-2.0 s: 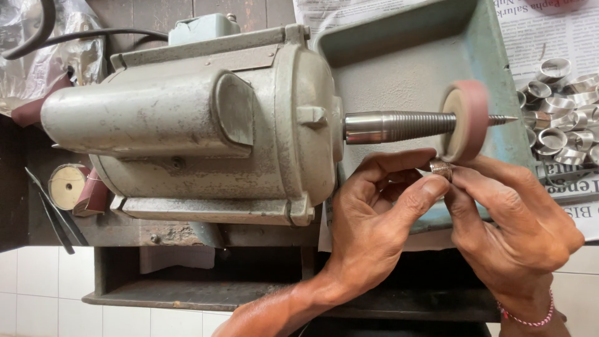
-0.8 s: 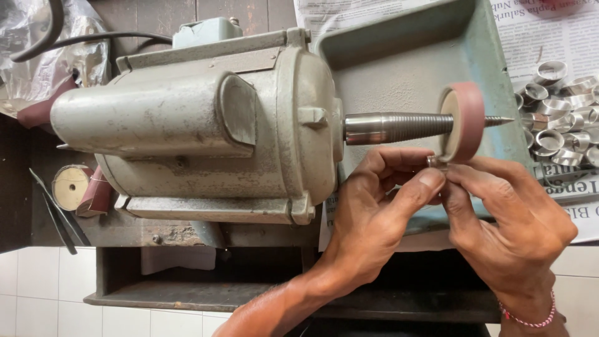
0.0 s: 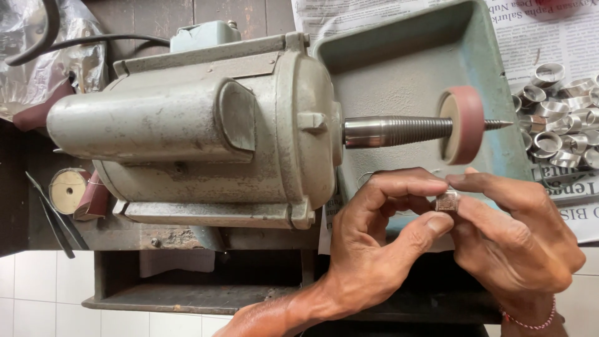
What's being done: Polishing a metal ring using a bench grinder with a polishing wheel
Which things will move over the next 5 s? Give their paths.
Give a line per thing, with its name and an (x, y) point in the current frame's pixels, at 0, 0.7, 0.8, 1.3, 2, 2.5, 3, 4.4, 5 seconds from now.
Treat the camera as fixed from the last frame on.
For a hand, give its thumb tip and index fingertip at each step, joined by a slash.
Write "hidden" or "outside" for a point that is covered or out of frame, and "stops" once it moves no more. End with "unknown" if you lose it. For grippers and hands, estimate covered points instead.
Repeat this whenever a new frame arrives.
wide silver ring: (447, 201) (439, 172) (438, 172) (437, 168) (449, 181) (452, 194) (434, 180) (437, 168) (435, 164)
left hand: (443, 218)/(435, 187) (434, 184)/(427, 162) (434, 185)/(426, 162) (435, 181)/(427, 161) (434, 200)/(427, 180) (449, 210)/(438, 175) (438, 197)/(421, 171) (439, 184)/(425, 163) (436, 179)/(425, 162)
right hand: (454, 204)/(451, 200) (454, 173)/(447, 171) (458, 172)/(448, 171) (459, 171)/(449, 172) (468, 185)/(460, 175) (472, 181)/(453, 176) (462, 189)/(452, 181) (460, 174)/(450, 173) (453, 174)/(448, 171)

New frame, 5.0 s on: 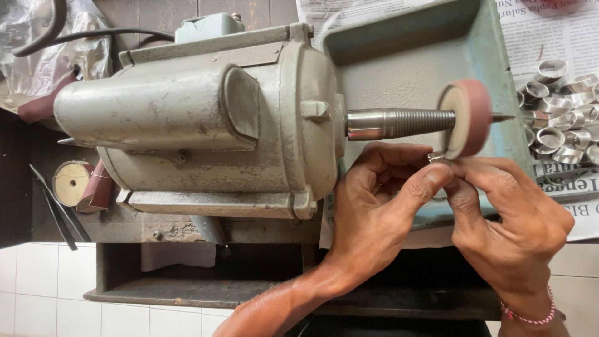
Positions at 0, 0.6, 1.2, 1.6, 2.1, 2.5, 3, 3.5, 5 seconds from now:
wide silver ring: (437, 157) (439, 163) (438, 158) (438, 159) (438, 157) (438, 155) (440, 158) (438, 152) (451, 187)
left hand: (438, 171)/(427, 155) (434, 174)/(427, 154) (435, 168)/(426, 157) (432, 170)/(425, 149) (437, 167)/(432, 156) (431, 164)/(429, 158) (432, 167)/(428, 159) (432, 161)/(430, 157) (451, 204)/(433, 169)
right hand: (455, 167)/(450, 165) (458, 167)/(452, 167) (456, 162)/(455, 166) (450, 169)/(453, 168) (456, 165)/(455, 167) (457, 163)/(453, 166) (454, 170)/(453, 170) (451, 163)/(453, 167) (456, 199)/(464, 186)

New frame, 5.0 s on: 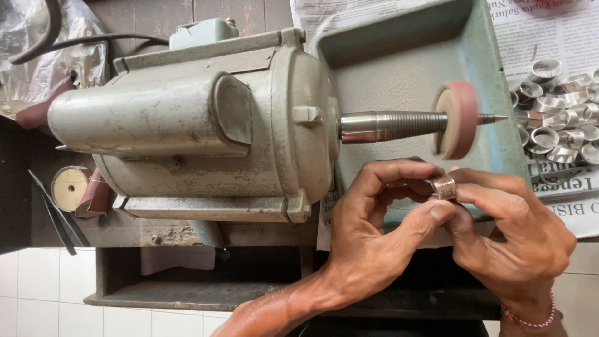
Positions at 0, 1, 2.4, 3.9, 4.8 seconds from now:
wide silver ring: (444, 188) (436, 166) (432, 154) (433, 156) (437, 172)
left hand: (443, 205)/(425, 171) (429, 176)/(426, 164) (430, 162)/(429, 149) (431, 166)/(426, 154) (430, 185)/(426, 169)
right hand: (449, 200)/(457, 187) (452, 172)/(455, 162) (449, 163)/(454, 153) (454, 161)/(454, 161) (449, 174)/(457, 170)

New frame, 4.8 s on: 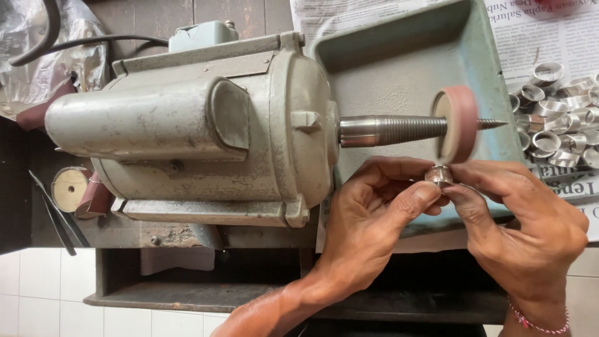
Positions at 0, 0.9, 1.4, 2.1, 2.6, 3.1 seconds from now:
wide silver ring: (438, 176) (437, 160) (432, 157) (443, 188) (441, 191) (441, 180)
left hand: (431, 190)/(428, 174) (431, 169)/(432, 154) (430, 165)/(430, 151) (434, 197)/(441, 175) (437, 205)/(434, 177) (429, 188)/(434, 178)
right hand: (451, 178)/(458, 174) (453, 166)/(461, 161) (453, 163)/(459, 158) (452, 196)/(468, 185) (455, 197)/(461, 194) (460, 173)/(460, 174)

